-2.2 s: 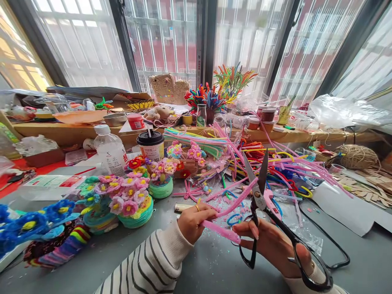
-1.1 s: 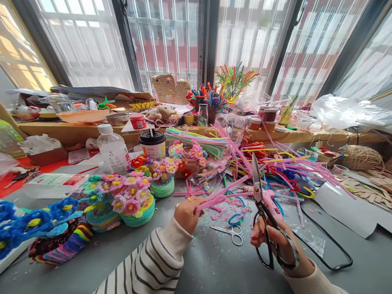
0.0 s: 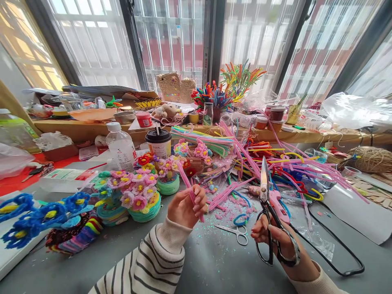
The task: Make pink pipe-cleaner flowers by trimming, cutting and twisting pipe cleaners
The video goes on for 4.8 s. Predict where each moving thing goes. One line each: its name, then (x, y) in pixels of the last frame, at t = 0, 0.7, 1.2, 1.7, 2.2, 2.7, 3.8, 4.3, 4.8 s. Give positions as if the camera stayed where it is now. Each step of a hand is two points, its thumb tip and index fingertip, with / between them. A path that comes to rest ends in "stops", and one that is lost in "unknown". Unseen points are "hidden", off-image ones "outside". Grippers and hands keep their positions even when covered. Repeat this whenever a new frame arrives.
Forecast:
large black-handled scissors: (266, 205) (266, 204) (263, 205) (242, 197) (241, 196) (240, 199) (238, 200) stops
small bunch of pink pipe cleaners: (190, 190) (191, 191) (192, 192) (196, 193) (204, 202) (207, 202) (199, 201) stops
left hand: (191, 191)/(193, 196) (196, 200)/(193, 197) (194, 201)/(192, 199) (199, 195)/(199, 200) (205, 189)/(211, 201) (212, 195)/(212, 201) (199, 200)/(197, 204) (199, 199)/(198, 201) (195, 187)/(196, 199)
right hand: (267, 226)/(264, 230) (266, 233)/(264, 227) (266, 238)/(260, 229) (245, 221)/(242, 217) (242, 219)/(239, 218) (238, 228)/(236, 227) (236, 228)/(236, 226) (234, 233)/(231, 226) (237, 242)/(229, 226)

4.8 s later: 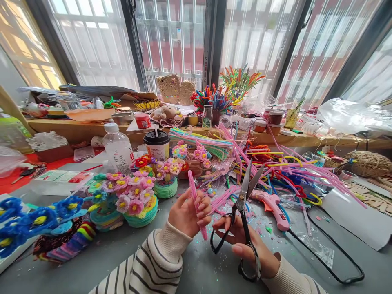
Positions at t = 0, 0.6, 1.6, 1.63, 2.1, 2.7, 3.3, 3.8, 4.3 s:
large black-handled scissors: (239, 207) (237, 209) (243, 200) (243, 200) (241, 201) (240, 205) (226, 221) (223, 225) (223, 229)
left hand: (194, 191)/(195, 203) (196, 198)/(195, 203) (205, 208)/(202, 197) (204, 208)/(202, 197) (200, 192)/(207, 192) (199, 191)/(206, 192) (201, 193)/(207, 189) (200, 193)/(204, 193) (195, 190)/(200, 192)
right hand: (237, 250)/(229, 232) (231, 247)/(230, 238) (240, 221)/(237, 219) (240, 221)/(237, 219) (244, 232)/(235, 222) (254, 245)/(234, 232) (260, 268)/(230, 260) (257, 269)/(229, 266) (262, 271)/(232, 270)

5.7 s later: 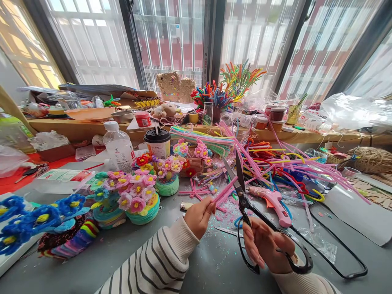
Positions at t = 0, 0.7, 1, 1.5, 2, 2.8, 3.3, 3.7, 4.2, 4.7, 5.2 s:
large black-handled scissors: (244, 204) (242, 204) (242, 205) (242, 205) (241, 202) (241, 204) (242, 202) (244, 208) (259, 203) (269, 217) (296, 232)
small bunch of pink pipe cleaners: (219, 196) (218, 196) (218, 197) (218, 197) (220, 199) (220, 197) (222, 197) (221, 196) (197, 181) (192, 181) (187, 185)
left hand: (214, 204)/(214, 216) (213, 204)/(213, 216) (214, 204)/(214, 216) (213, 205)/(212, 216) (217, 211)/(216, 221) (215, 208)/(214, 218) (214, 210)/(214, 216) (211, 207)/(212, 211) (196, 186)/(199, 202) (195, 186)/(195, 200) (203, 193)/(189, 208)
right hand: (272, 234)/(253, 239) (271, 248)/(244, 235) (267, 239)/(248, 236) (265, 240)/(249, 241) (271, 237)/(249, 234) (265, 238)/(247, 238) (269, 234)/(246, 235) (245, 222)/(251, 239) (251, 218)/(254, 221) (282, 243)/(278, 233) (331, 260)/(314, 247)

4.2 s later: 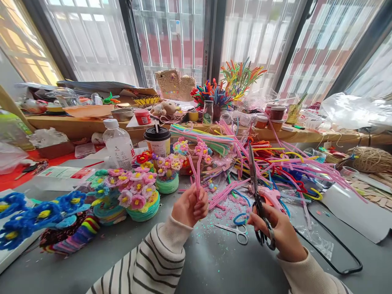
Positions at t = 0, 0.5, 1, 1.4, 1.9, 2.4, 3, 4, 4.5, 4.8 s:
large black-handled scissors: (258, 202) (267, 215) (294, 231) (294, 226) (298, 230) (296, 230) (299, 233) stops
small bunch of pink pipe cleaners: (197, 180) (192, 179) (187, 183) (185, 183) (183, 181) (185, 180) (186, 180) (212, 184) stops
left hand: (196, 185)/(199, 200) (195, 185)/(194, 198) (203, 191)/(189, 206) (200, 187)/(187, 204) (198, 187)/(186, 204) (198, 188)/(188, 203) (196, 190)/(190, 202) (209, 196)/(205, 201) stops
right hand: (250, 216)/(253, 219) (280, 241)/(276, 231) (328, 258)/(311, 245) (325, 249)/(313, 240) (332, 261)/(319, 247) (320, 254)/(307, 243) (233, 189)/(238, 205) (240, 189)/(244, 199) (255, 214)/(251, 214) (257, 214)/(254, 219)

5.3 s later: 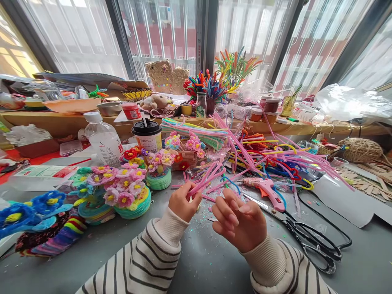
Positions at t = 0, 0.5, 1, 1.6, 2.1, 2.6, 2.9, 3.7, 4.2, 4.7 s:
small bunch of pink pipe cleaners: (203, 181) (204, 181) (204, 181) (204, 182) (205, 182) (197, 177) (202, 179) (212, 191) (207, 188) (213, 194)
left hand: (201, 192)/(197, 196) (201, 192)/(197, 196) (201, 191)/(198, 196) (200, 192)/(197, 196) (201, 190)/(198, 195) (198, 185)/(195, 187) (204, 189)/(204, 187) (204, 197)/(206, 196) (204, 192)/(200, 192) (208, 203)/(207, 192)
right hand: (241, 211)/(240, 211) (234, 215)/(235, 209) (228, 218)/(232, 209) (230, 212)/(230, 213) (211, 206)/(216, 206) (215, 199)/(221, 196) (217, 196)/(214, 199) (216, 197)/(211, 197) (224, 191)/(221, 188) (222, 193)/(221, 190)

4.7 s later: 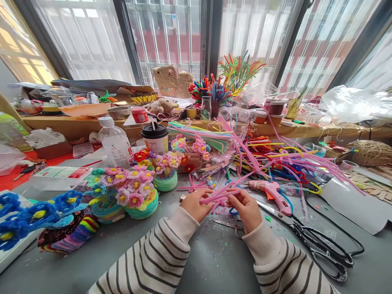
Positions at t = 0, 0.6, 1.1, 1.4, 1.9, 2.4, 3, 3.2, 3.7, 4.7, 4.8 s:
small bunch of pink pipe cleaners: (219, 195) (218, 195) (204, 183) (203, 182) (221, 199) (223, 200) (219, 197) (217, 195) (218, 191) (224, 186) (224, 186)
left hand: (214, 204)/(213, 194) (209, 203)/(211, 200) (211, 197)/(208, 196) (212, 195)/(208, 194) (221, 213)/(216, 207) (217, 211)/(213, 205) (207, 206)/(209, 200) (214, 200)/(208, 197) (205, 188)/(204, 194) (209, 191)/(208, 191) (209, 192)/(208, 190)
right hand: (228, 195)/(227, 192) (226, 199)/(230, 192) (242, 198)/(237, 187) (242, 201)/(236, 190) (244, 209)/(237, 192) (253, 198)/(248, 185) (229, 195)/(226, 197) (233, 190)/(233, 191) (238, 188)/(238, 188) (258, 182)/(254, 177) (260, 181)/(258, 178)

